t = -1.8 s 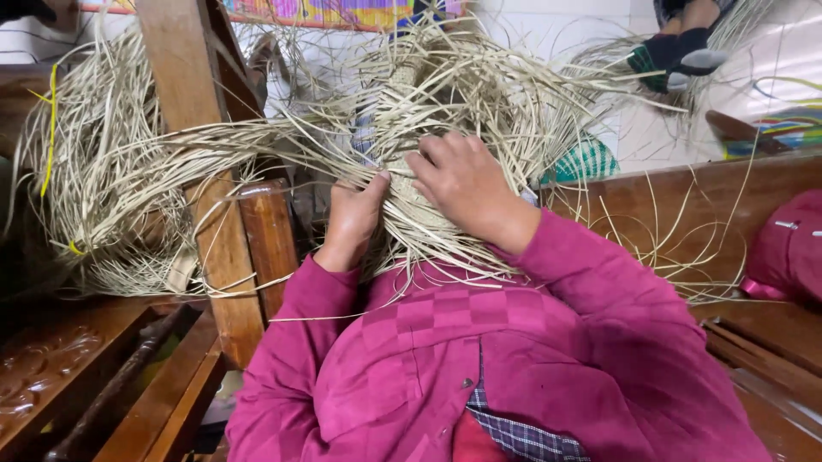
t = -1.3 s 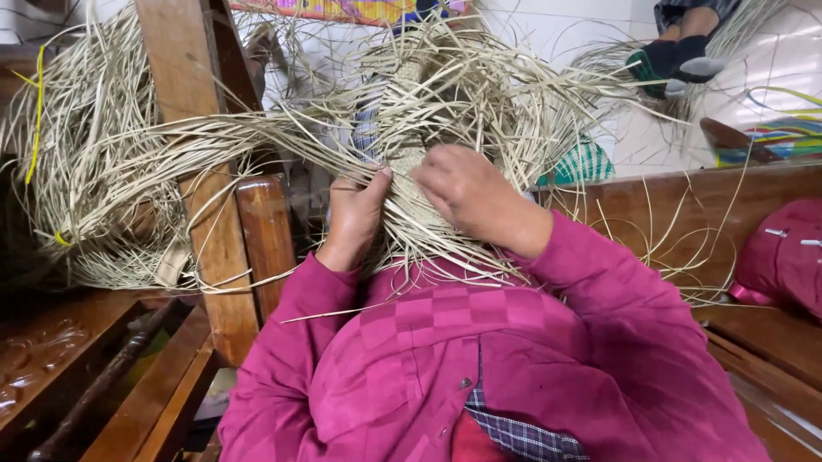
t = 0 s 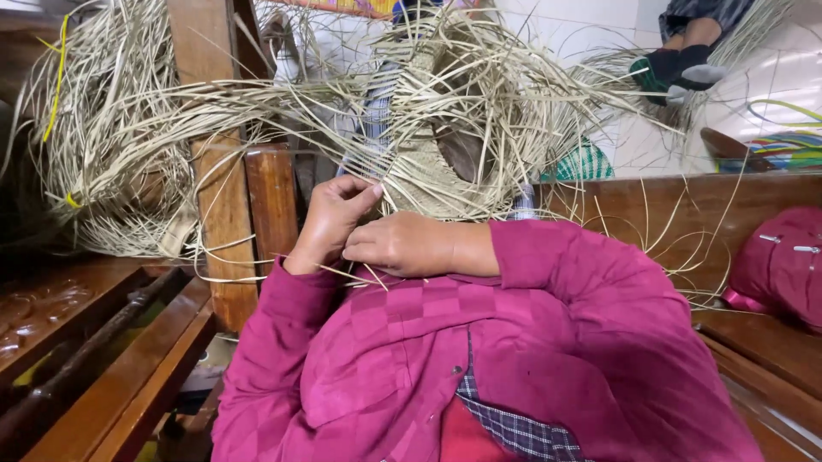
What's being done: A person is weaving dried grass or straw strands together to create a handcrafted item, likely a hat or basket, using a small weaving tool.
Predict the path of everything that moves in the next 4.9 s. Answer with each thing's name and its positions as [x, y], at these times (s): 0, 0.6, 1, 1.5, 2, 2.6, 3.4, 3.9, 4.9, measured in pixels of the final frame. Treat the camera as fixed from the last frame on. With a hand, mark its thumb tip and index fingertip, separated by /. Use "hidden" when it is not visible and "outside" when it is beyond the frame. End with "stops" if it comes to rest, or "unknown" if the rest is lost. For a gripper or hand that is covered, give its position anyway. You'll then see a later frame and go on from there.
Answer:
left hand: [382, 188]/[379, 190] [375, 186]/[380, 186] [371, 178]/[378, 180] [374, 174]/[381, 181] [372, 179]/[381, 180] [374, 181]/[384, 177] [377, 177]/[382, 175] [373, 171]/[380, 174] [377, 167]/[377, 172]
right hand: [364, 261]/[345, 255] [359, 268]/[343, 263] [399, 175]/[388, 170] [404, 173]/[401, 166] [390, 181]/[390, 170] [386, 190]/[384, 183] [377, 175]/[381, 164] [387, 183]/[394, 185] [403, 172]/[413, 171]

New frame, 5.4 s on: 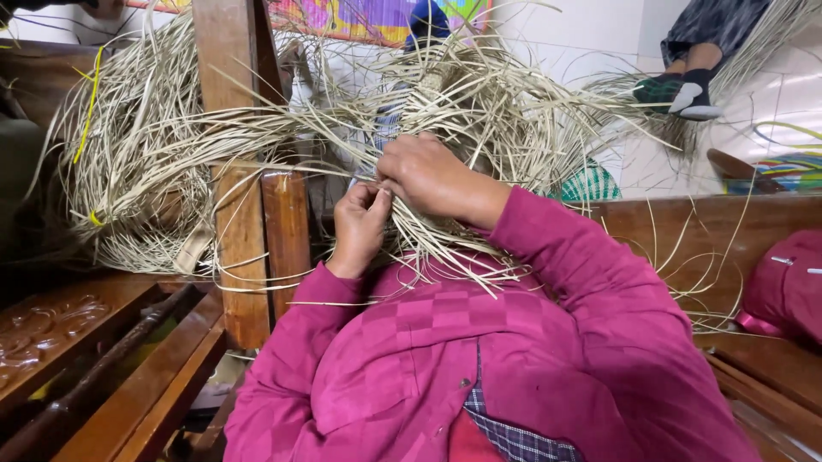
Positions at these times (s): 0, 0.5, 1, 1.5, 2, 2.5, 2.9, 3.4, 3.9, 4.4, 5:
left hand: [385, 189]/[386, 194] [386, 186]/[393, 192] [388, 189]/[389, 198] [389, 180]/[388, 188] [384, 184]/[381, 188] [389, 185]/[388, 184] [384, 190]/[385, 190] [389, 187]/[386, 186] [394, 177]/[392, 182] [394, 180]/[392, 181] [405, 175]/[404, 179]
right hand: [383, 186]/[389, 179] [393, 182]/[396, 177] [384, 188]/[392, 185] [409, 179]/[422, 184] [371, 179]/[383, 183] [396, 179]/[401, 173] [424, 186]/[426, 173] [398, 182]/[387, 179] [395, 170]/[391, 174] [409, 189]/[413, 191] [393, 171]/[404, 167]

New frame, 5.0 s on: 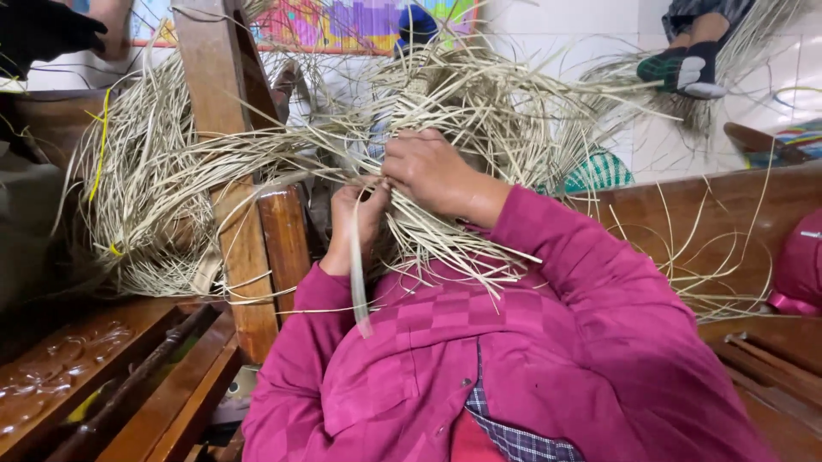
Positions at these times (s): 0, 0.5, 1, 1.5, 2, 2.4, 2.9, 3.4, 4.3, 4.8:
left hand: [396, 182]/[396, 186] [385, 182]/[387, 182] [392, 182]/[391, 190] [390, 182]/[391, 182] [387, 182]/[391, 178] [392, 181]/[390, 187] [390, 183]/[384, 191] [398, 179]/[391, 180] [396, 171]/[394, 173] [403, 168]/[400, 165]
right hand: [384, 179]/[394, 175] [396, 195]/[397, 189] [374, 170]/[370, 162] [391, 181]/[384, 168] [396, 182]/[390, 173] [410, 191]/[411, 192] [351, 160]/[363, 165] [390, 172]/[397, 167] [411, 176]/[407, 169] [393, 158]/[396, 161]

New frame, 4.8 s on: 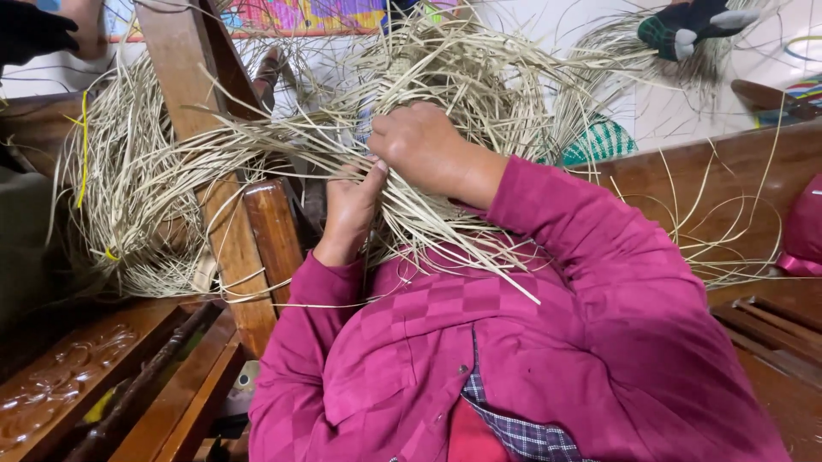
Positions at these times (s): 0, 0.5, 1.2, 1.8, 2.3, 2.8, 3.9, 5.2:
left hand: [391, 155]/[388, 151] [380, 156]/[378, 151] [386, 152]/[380, 148] [385, 152]/[383, 153] [390, 144]/[394, 147] [391, 146]/[374, 127] [393, 156]/[387, 154] [399, 148]/[391, 146]
right hand: [379, 146]/[382, 148] [326, 18]/outside [385, 157]/[383, 157] [408, 180]/[410, 176] [375, 152]/[386, 154] [366, 138]/[355, 137] [542, 144]/[551, 150] [386, 177]/[371, 177]

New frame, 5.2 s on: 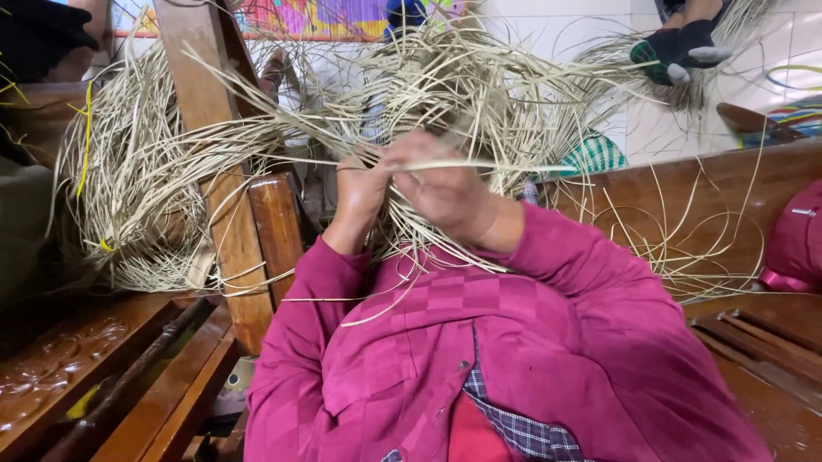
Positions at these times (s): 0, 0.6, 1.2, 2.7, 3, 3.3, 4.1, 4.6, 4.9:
left hand: [403, 147]/[395, 145] [380, 140]/[374, 153] [370, 185]/[371, 187] [371, 179]/[373, 188] [370, 173]/[375, 178] [371, 176]/[377, 182] [382, 169]/[389, 166] [385, 171]/[385, 179] [388, 159]/[389, 167]
right hand: [393, 170]/[378, 169] [361, 270]/[356, 267] [374, 201]/[352, 214] [405, 160]/[396, 155] [402, 161]/[395, 159] [393, 163]/[388, 168] [394, 190]/[391, 174] [366, 169]/[371, 160] [382, 165]/[389, 158]

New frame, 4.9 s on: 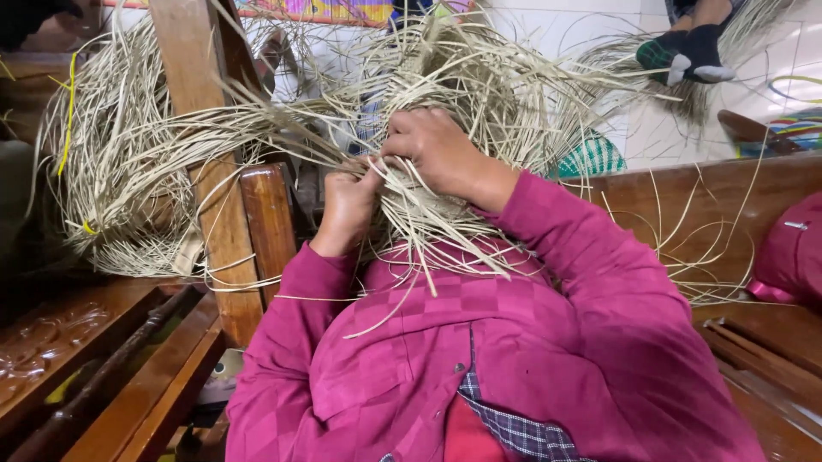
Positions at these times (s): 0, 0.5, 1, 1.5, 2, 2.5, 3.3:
right hand: [383, 164]/[391, 156] [398, 189]/[399, 171] [397, 173]/[395, 167] [397, 183]/[397, 170] [369, 148]/[368, 142] [397, 151]/[376, 148] [383, 143]/[387, 141]

